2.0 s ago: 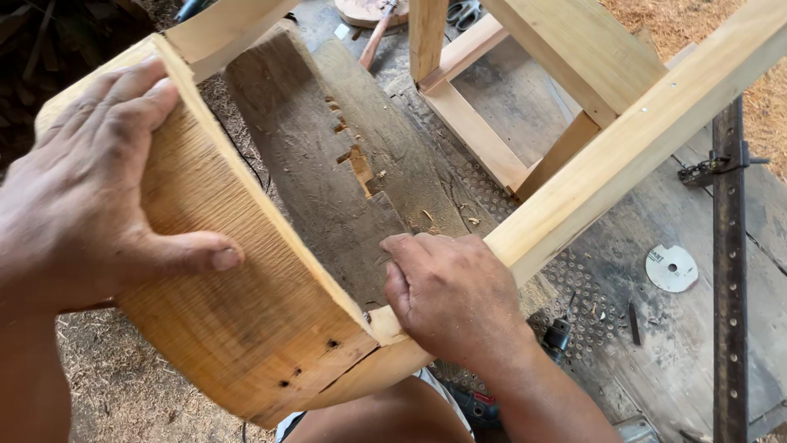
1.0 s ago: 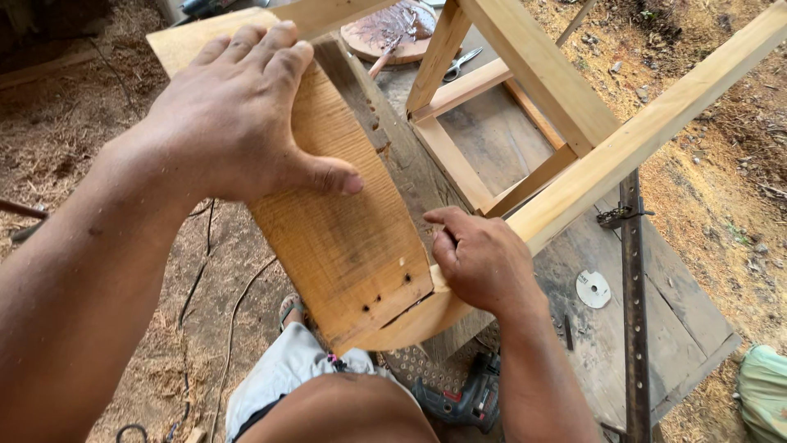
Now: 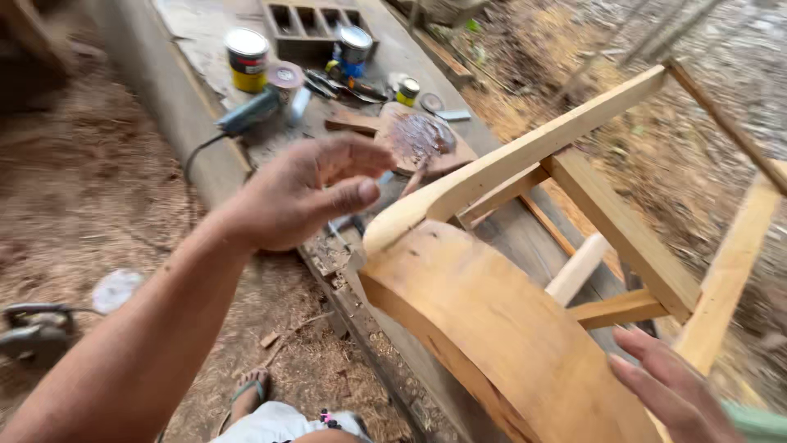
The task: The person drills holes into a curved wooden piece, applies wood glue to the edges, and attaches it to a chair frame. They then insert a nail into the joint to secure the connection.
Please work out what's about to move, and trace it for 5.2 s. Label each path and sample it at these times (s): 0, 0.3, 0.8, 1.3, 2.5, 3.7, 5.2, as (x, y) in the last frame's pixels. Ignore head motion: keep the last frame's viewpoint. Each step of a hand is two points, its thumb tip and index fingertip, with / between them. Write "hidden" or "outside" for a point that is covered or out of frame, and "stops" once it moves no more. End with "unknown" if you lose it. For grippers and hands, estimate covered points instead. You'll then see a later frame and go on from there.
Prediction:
curved wooden piece: (504, 332) (507, 324) (488, 300) (493, 310) (476, 290) (712, 371) (612, 338)
left hand: (380, 191)/(389, 163) (357, 289)/(429, 186) (390, 288)/(440, 200) (382, 283)/(442, 199) (388, 290)/(451, 200) (682, 372)/(749, 310) (649, 414)/(622, 403)
right hand: (616, 426)/(615, 361) (537, 396)/(534, 296) (499, 337)/(509, 281) (526, 333)/(517, 290) (482, 329)/(502, 265) (725, 424)/(673, 395) (632, 392)/(630, 384)

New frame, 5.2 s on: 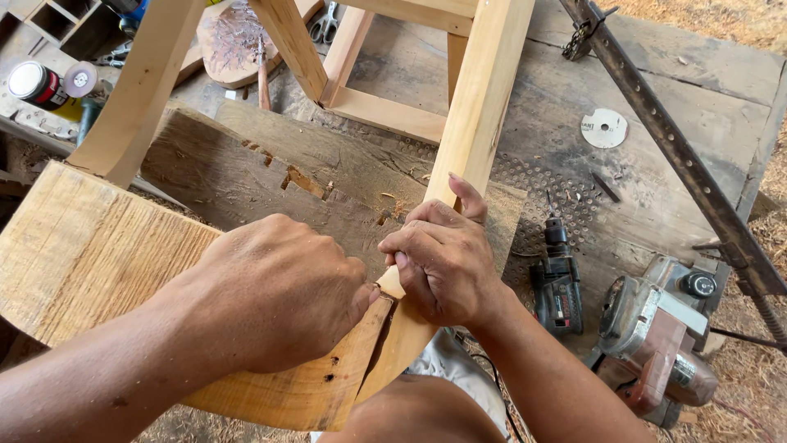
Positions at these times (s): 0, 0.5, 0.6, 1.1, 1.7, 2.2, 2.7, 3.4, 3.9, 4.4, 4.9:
curved wooden piece: (178, 289) (192, 271) (194, 267) (198, 262) (194, 269) (191, 266) (183, 283) (121, 312) outside (25, 365) (19, 353)
left hand: (370, 298)/(309, 322) (370, 286)/(317, 310) (369, 292)/(317, 311) (369, 286)/(317, 299) (371, 288)/(325, 293) (368, 285)/(319, 291) (369, 279)/(307, 311) (305, 321)/(288, 236) outside outside outside
right hand: (403, 252)/(384, 250) (408, 250)/(391, 246) (405, 246)/(389, 242) (406, 241)/(390, 237) (402, 242)/(387, 236) (398, 244)/(384, 237) (390, 243)/(373, 244) (362, 256)/(343, 255) (399, 350)/(383, 284) (312, 431)/(327, 274) outside/(299, 305)

